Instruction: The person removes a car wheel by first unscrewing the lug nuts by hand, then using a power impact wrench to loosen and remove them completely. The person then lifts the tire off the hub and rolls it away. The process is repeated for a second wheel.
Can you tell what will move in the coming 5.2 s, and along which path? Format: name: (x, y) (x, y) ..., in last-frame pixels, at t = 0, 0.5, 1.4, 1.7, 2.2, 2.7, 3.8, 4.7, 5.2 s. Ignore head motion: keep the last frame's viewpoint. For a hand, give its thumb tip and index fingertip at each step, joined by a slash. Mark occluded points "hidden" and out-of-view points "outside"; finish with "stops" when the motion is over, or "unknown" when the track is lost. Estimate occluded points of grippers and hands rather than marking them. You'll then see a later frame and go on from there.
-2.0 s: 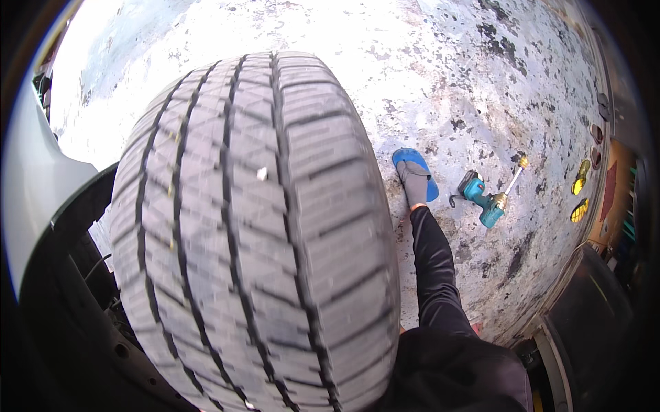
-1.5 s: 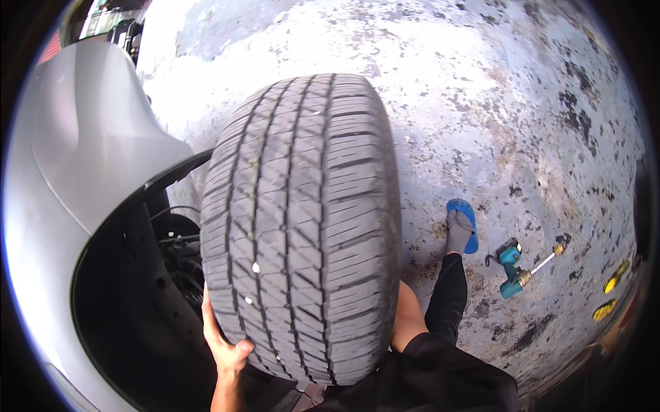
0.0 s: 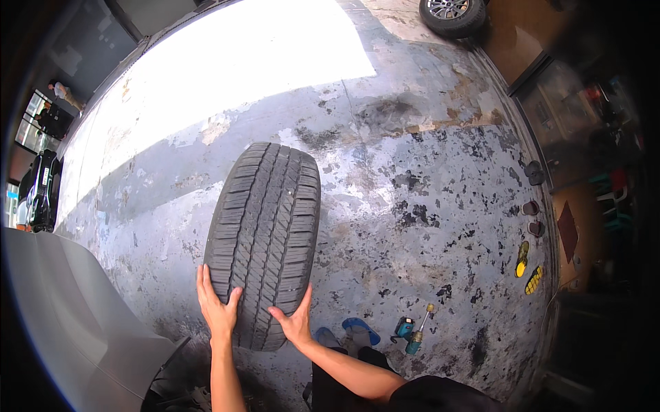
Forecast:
car wheel with black tire and silver alloy rim: (262, 242) (277, 156) (330, 65) (357, 51) (377, 28) (397, 21) (396, 7) outside (409, 3)
left hand: (239, 288)/(203, 267) (250, 158)/(216, 146) (314, 21)/(299, 17) outside outside outside outside outside outside
right hand: (268, 311)/(313, 285) (293, 136)/(330, 141) (358, 63)/(352, 83) (380, 54)/(375, 74) (389, 23)/(380, 30) outside outside outside outside

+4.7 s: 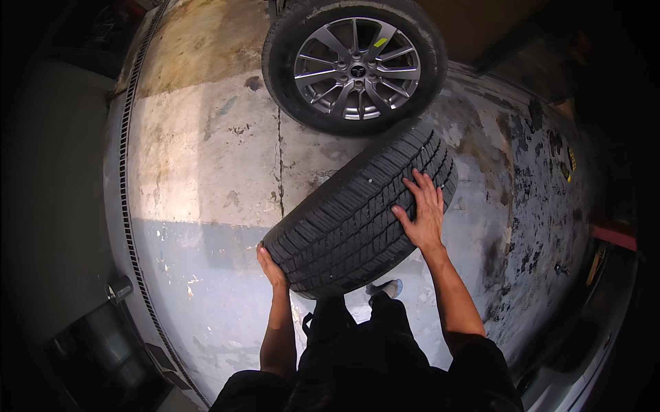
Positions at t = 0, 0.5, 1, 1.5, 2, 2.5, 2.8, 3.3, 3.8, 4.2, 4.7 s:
car wheel with black tire and silver alloy rim: (356, 211) (370, 187) (380, 174) (370, 129) (356, 114) (357, 113) (357, 112) (361, 110) stops
left hand: (261, 248)/(262, 242) (297, 160)/(292, 159) (323, 104)/(315, 108) (308, 68)/(291, 73) (292, 54)/(285, 61) (284, 52)/(274, 62) (309, 55)/(303, 57) (305, 55)/(301, 57) (277, 161)/(266, 167) (295, 230)/(287, 235) (458, 195)/(447, 195)
right hand: (394, 208)/(407, 180) (450, 168)/(460, 158) (454, 170)/(467, 165) (429, 86)/(441, 92) (410, 50)/(421, 54) (413, 49)/(419, 54) (412, 52)/(414, 53) (411, 53)/(414, 53) (421, 261)/(423, 260) (396, 375)/(393, 373) (509, 287)/(506, 284)

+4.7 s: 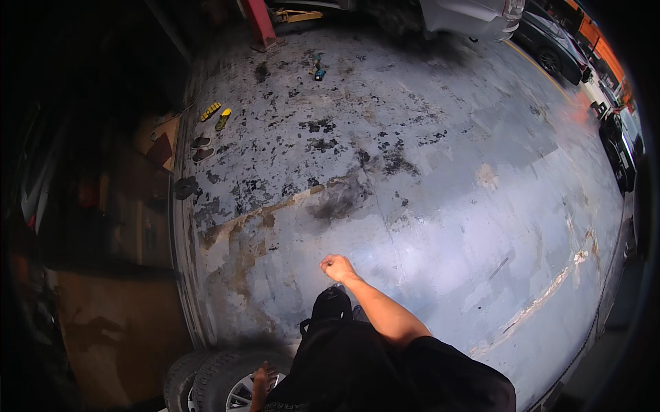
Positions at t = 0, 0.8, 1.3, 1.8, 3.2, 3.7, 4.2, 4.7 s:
left hand: (266, 361)/(272, 365) (307, 73)/(308, 78) (307, 97)/(305, 105) (329, 15)/(328, 18) (364, 62)/(364, 63) (379, 22)/(381, 21) stops
right hand: (329, 264)/(329, 262) (413, 178)/(412, 182) (392, 74)/(392, 78) (381, 60)/(380, 64) (365, 64)/(367, 67) (388, 29)/(390, 30) (388, 22)/(390, 23) (392, 21)/(388, 24)

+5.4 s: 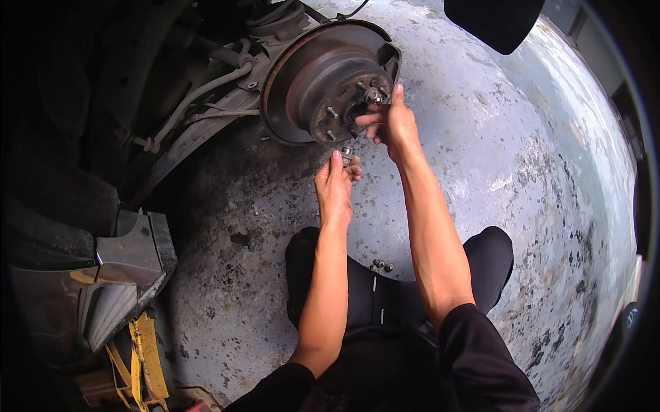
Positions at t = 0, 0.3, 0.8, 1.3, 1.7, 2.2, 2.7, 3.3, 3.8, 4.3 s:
chrome lug nut: (346, 157) (367, 153) (396, 103) (397, 103) (399, 104) (398, 104) (400, 105) (397, 102) stops
chrome lug nut: hidden hidden hidden hidden hidden hidden hidden hidden (405, 178) (387, 123)
left hand: (337, 153)/(348, 154) (354, 142)/(356, 151) (363, 97)/(371, 102) (363, 93)/(370, 96) (363, 89)/(369, 97) (359, 91)/(370, 96) (361, 88)/(370, 92) (368, 191)/(368, 196) (381, 269)/(383, 258) (365, 192)/(367, 194)
right hand: (391, 90)/(371, 109) (361, 161)/(365, 140) (391, 108)/(397, 99) (390, 102)/(395, 101) (392, 98)/(392, 109) (387, 93)/(386, 109) (389, 93)/(397, 98) (381, 234)/(387, 232) (397, 183)/(405, 178) (390, 117)/(387, 122)

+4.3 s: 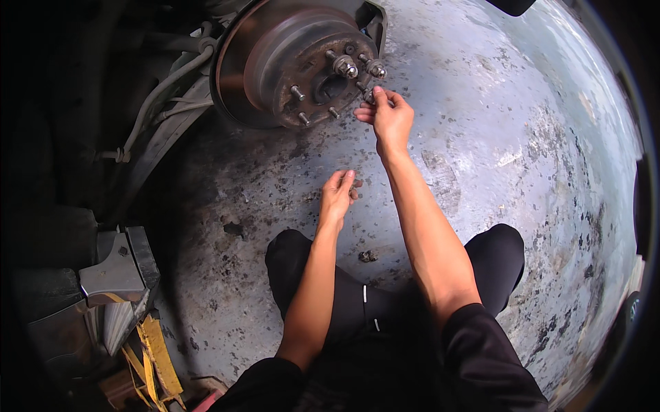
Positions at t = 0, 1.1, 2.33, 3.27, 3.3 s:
chrome lug nut: (350, 185) (343, 206) (346, 119) stops
left hand: (355, 174)/(358, 176) (348, 194)/(345, 197) (303, 161)/(292, 163) (331, 196)/(325, 189) (326, 195)/(318, 187)
right hand: (376, 87)/(373, 94) (378, 86)/(370, 102) (345, 117)/(352, 112) (354, 103)/(349, 115) (351, 105)/(348, 116)

